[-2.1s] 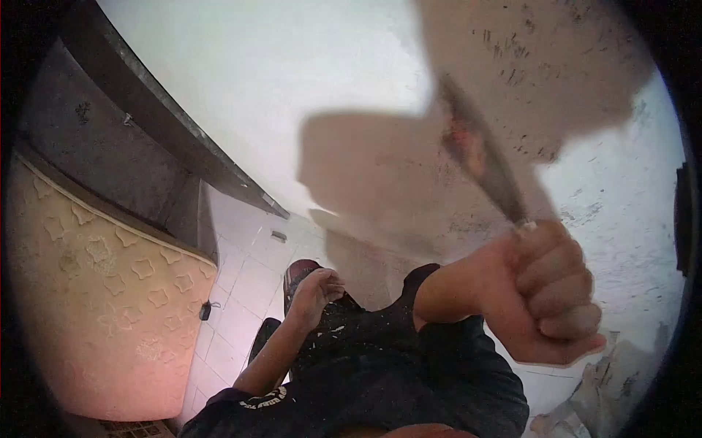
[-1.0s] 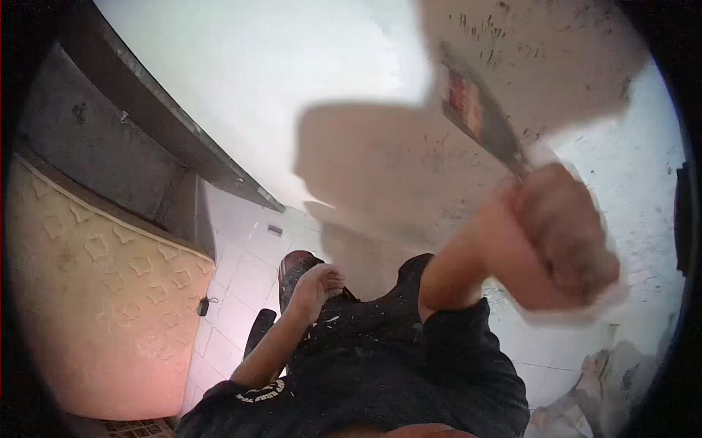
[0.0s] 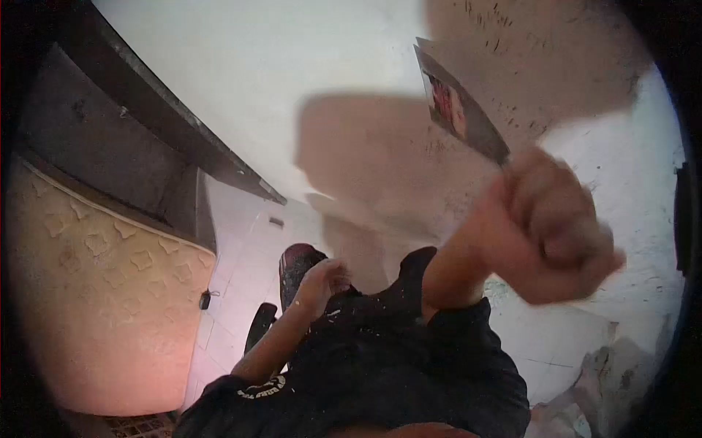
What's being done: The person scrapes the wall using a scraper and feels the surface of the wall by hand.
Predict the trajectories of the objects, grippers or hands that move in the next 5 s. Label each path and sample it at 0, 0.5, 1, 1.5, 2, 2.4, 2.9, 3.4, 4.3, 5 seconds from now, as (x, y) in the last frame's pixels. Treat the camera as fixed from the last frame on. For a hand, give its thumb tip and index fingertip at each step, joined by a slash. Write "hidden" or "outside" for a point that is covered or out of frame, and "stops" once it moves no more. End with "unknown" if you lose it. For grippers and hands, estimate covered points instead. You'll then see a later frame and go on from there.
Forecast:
metal scraper with red label: (480, 131) (477, 124) (417, 91) (446, 114) (450, 118) (419, 133) (426, 126) (459, 137) (411, 122) (416, 118)
left hand: (331, 261)/(342, 267) (332, 265)/(342, 270) (329, 266)/(339, 271) (308, 219)/(320, 220) (285, 68)/(303, 69) (292, 76)/(312, 74) (291, 77)/(316, 71) (290, 74)/(315, 68) (288, 78)/(319, 70) (286, 78)/(319, 73)
right hand: (602, 253)/(546, 238) (586, 170)/(520, 182) (567, 160)/(494, 177) (569, 170)/(503, 182) (506, 163)/(487, 196) (479, 136)/(449, 176) (523, 174)/(473, 204) (530, 188)/(487, 208) (501, 145)/(459, 173) (499, 248)/(463, 237)

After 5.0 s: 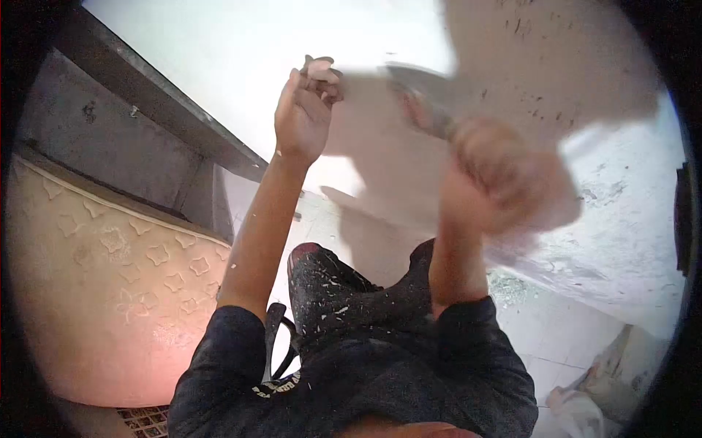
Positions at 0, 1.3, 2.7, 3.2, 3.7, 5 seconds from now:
metal scraper with red label: (432, 113) (404, 85) hidden hidden (455, 405) (463, 403)
left hand: (295, 72)/(329, 64) (292, 72)/(326, 67) (327, 90)/(287, 75) (369, 218)/(364, 213) (348, 235)/(343, 218) (443, 203)/(439, 169)
right hand: (522, 266)/(483, 248) (495, 109)/(484, 151) (498, 318)/(497, 327) (498, 339)/(495, 344) (491, 368)/(485, 379) (488, 364)/(488, 372)

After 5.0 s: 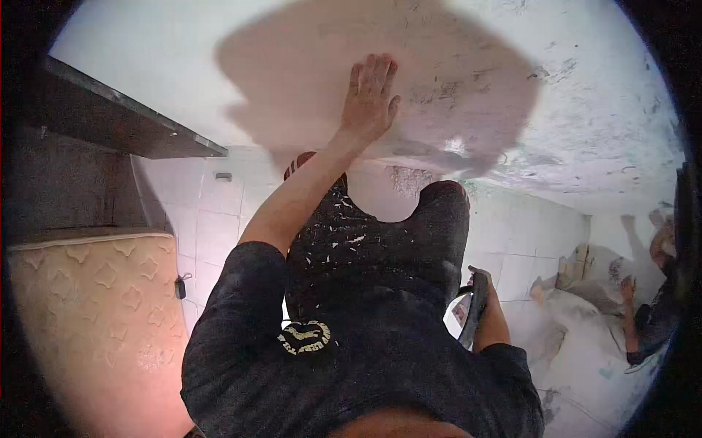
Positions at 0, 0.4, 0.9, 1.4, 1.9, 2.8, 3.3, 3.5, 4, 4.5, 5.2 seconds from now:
metal scraper with red label: (462, 310) (462, 307) (459, 295) (450, 277) hidden hidden (450, 310) hidden hidden hidden hidden
left hand: (399, 100)/(392, 64) (372, 123)/(366, 92) (357, 110)/(325, 100) (364, 87)/(327, 73) (305, 67)/(289, 68) (289, 70)/(266, 62) (347, 85)/(321, 59) (324, 81)/(290, 64) (299, 72)/(265, 51) (318, 40)/(286, 12) (236, 39)/(196, 36)
right hand: (471, 266)/(474, 273) (469, 260)/(471, 268) (466, 249)/(468, 258) (448, 233)/(450, 232) (444, 220)/(442, 224) (441, 243)/(438, 245) (464, 263)/(460, 267) (472, 279)/(468, 283) (481, 285)/(476, 289) (483, 252)/(480, 253) (455, 205)/(452, 207)

